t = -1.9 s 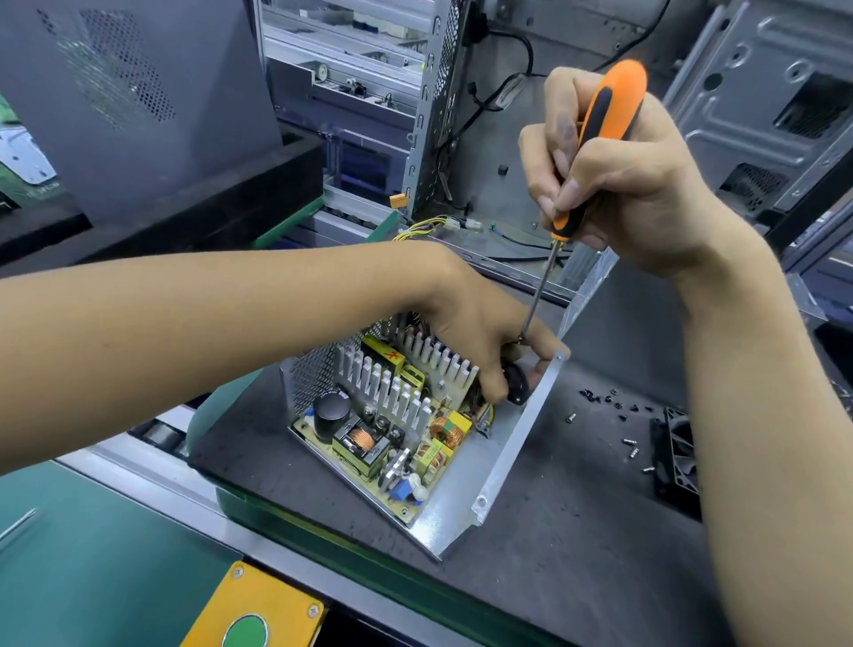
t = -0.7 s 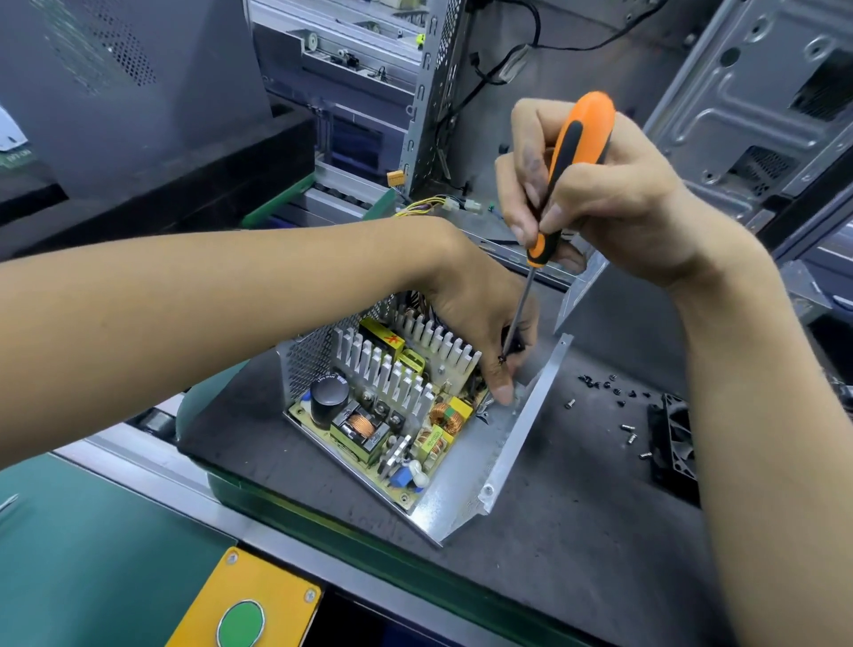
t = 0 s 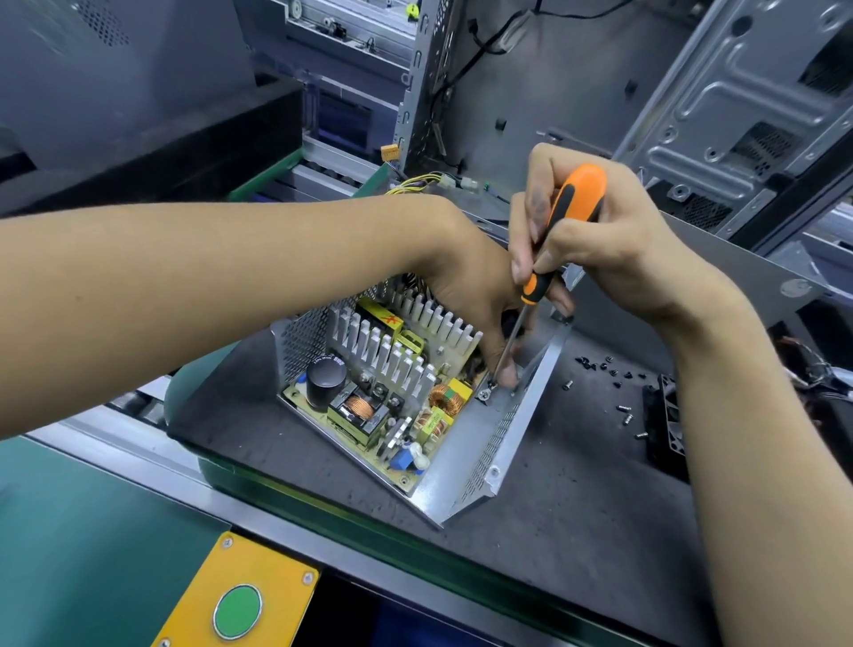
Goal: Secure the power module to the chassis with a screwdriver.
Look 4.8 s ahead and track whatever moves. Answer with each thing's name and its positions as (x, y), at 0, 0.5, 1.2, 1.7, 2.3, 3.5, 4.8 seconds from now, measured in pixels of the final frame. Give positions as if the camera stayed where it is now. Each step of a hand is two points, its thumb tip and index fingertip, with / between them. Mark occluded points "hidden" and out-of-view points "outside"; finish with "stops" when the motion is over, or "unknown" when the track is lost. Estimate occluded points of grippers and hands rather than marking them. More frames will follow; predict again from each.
orange and black screwdriver: (549, 260) (544, 270) (540, 275) (532, 276) (525, 277) (555, 289) (557, 307)
small black screw: (490, 386) (486, 391) (486, 393) (484, 391) (486, 392) (489, 399) (490, 403)
left hand: (517, 362)/(510, 346) (522, 362)/(523, 344) (530, 357)/(532, 335) (524, 359)/(526, 345) (509, 371)/(498, 356) (506, 373)/(508, 362) (511, 376)/(497, 343)
right hand: (529, 261)/(540, 226) (528, 272)/(537, 239) (526, 277)/(532, 245) (512, 273)/(527, 238) (505, 271)/(503, 212) (581, 273)/(554, 276) (582, 291)/(582, 278)

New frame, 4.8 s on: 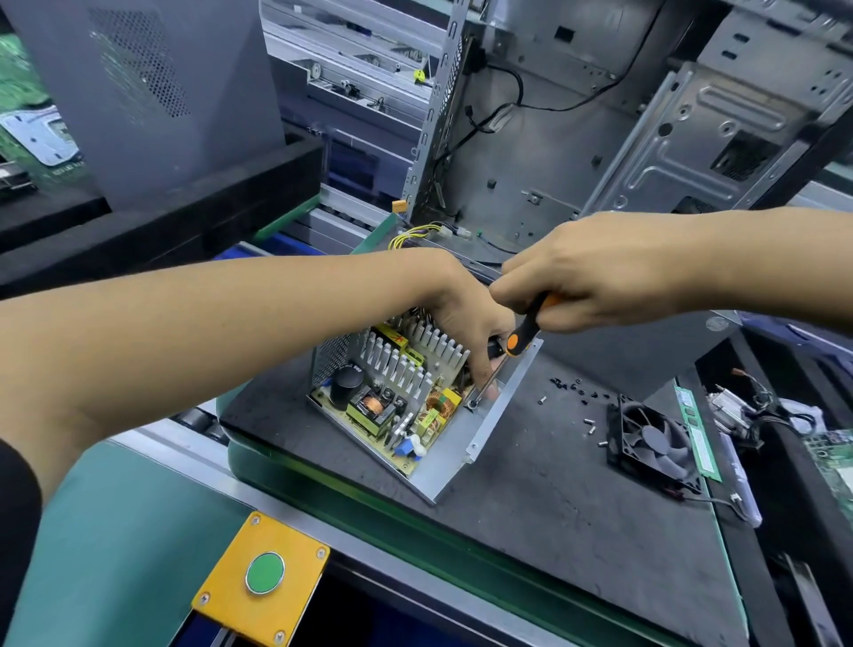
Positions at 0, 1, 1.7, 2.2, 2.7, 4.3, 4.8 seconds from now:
orange and black screwdriver: (524, 331) (505, 328) (505, 329) (500, 332) (505, 330) (546, 333) (517, 329)
open power supply module with circuit board: (413, 392) (412, 394) (413, 393) (413, 394) (411, 394) (463, 418) (462, 411)
left hand: (494, 390)/(484, 364) (494, 388)/(488, 364) (499, 389)/(485, 371) (502, 384)/(492, 365) (487, 388)/(489, 369) (540, 366)/(535, 366) unknown
right hand: (543, 320)/(541, 309) (532, 317)/(494, 308) (524, 316)/(495, 305) (526, 313)/(489, 304) (528, 309)/(501, 300) (571, 310)/(546, 297) (533, 297)/(523, 286)

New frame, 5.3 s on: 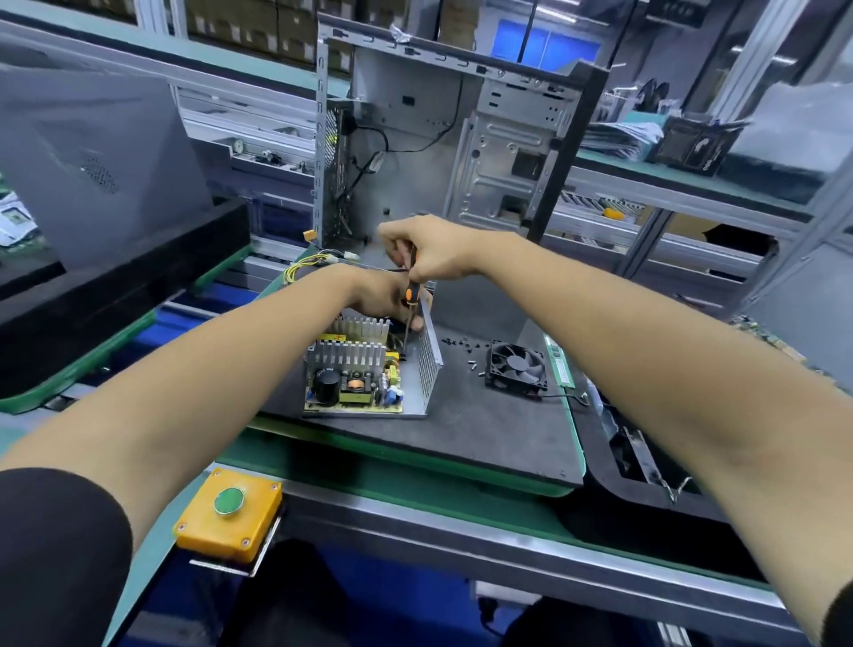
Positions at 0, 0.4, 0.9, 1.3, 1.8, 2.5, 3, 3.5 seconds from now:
right hand: (420, 277)/(406, 266) (415, 281)/(411, 274) (416, 276)/(403, 276) (423, 277)/(417, 275) (418, 272)/(422, 269) (431, 283)/(421, 265) (423, 276)/(434, 272) (422, 271)/(422, 270)

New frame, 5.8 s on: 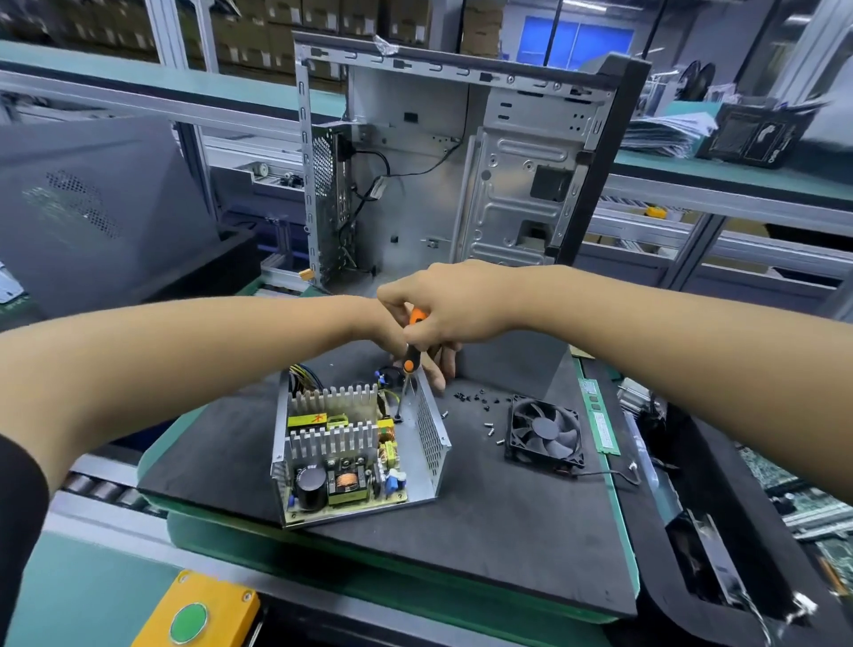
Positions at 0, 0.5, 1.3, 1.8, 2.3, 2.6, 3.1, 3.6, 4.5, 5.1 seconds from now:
orange and black screwdriver: (411, 358) (412, 354) (423, 324) (437, 334) (441, 332) (436, 343) (430, 362) (433, 354) (418, 395) (406, 412)
right hand: (408, 335)/(413, 322) (410, 333)/(412, 321) (437, 294)/(427, 290) (456, 299)/(442, 291) (458, 288)/(449, 284) (456, 304)/(441, 306) (446, 324)/(432, 320) (453, 321)/(436, 314) (429, 361)/(417, 365) (414, 377)/(402, 381)

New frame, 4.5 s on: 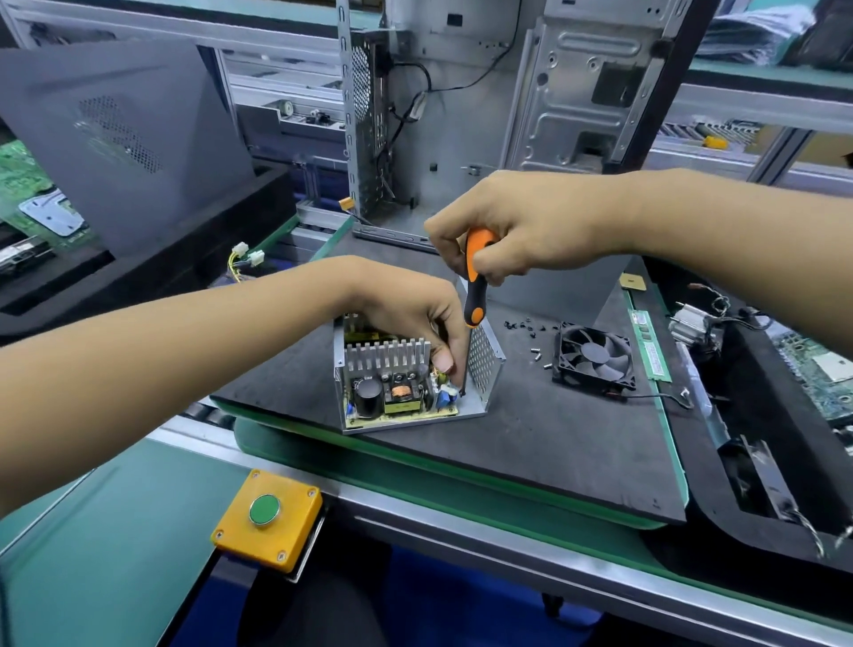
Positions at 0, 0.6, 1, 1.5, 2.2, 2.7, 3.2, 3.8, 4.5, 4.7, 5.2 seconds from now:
orange and black screwdriver: (476, 304) (463, 320) (460, 323) (462, 327) (463, 333) (469, 334) (462, 342) (479, 337) (458, 338) (460, 338) (462, 330)
left hand: (452, 366)/(462, 372) (454, 370)/(464, 369) (452, 370)/(466, 371) (456, 373)/(467, 373) (454, 343)/(439, 352) (466, 381)/(463, 369) (466, 389)/(461, 375) (472, 380)/(462, 372) stops
right hand: (487, 269)/(475, 273) (471, 285)/(460, 289) (468, 289)/(459, 291) (470, 294)/(461, 296) (454, 309)/(457, 302) (467, 315)/(470, 301) (456, 313)/(469, 291) (482, 317)/(494, 290) (470, 302)/(452, 288) (456, 300)/(466, 280) (461, 299)/(466, 273)

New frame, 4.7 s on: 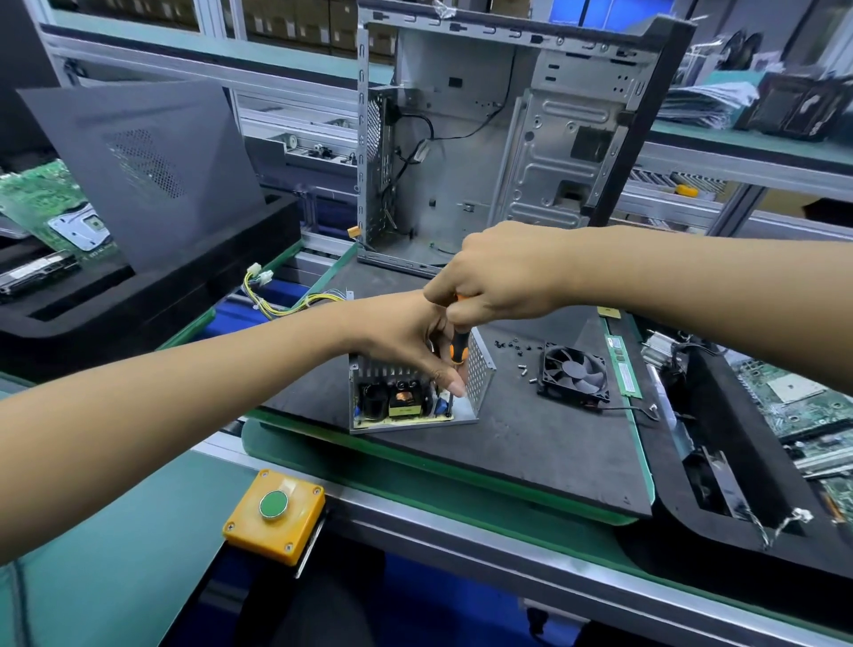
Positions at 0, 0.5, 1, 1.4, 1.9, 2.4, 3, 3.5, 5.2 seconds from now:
orange and black screwdriver: (458, 347) (461, 341) (461, 344) (461, 341) (463, 340) (464, 336) (473, 336) (461, 325) (460, 336)
left hand: (466, 388)/(455, 373) (466, 387)/(458, 373) (464, 392)/(459, 380) (459, 393)/(458, 384) (476, 374)/(463, 378) (479, 358)/(474, 364) (483, 354)/(450, 360) (479, 352)/(463, 355) unknown
right hand: (457, 314)/(465, 299) (460, 315)/(465, 293) (465, 322)/(469, 304) (471, 308)/(464, 296) (474, 308)/(466, 294) (471, 307)/(467, 296) (460, 303)/(472, 321) (468, 256)/(430, 262) (450, 297)/(452, 295)

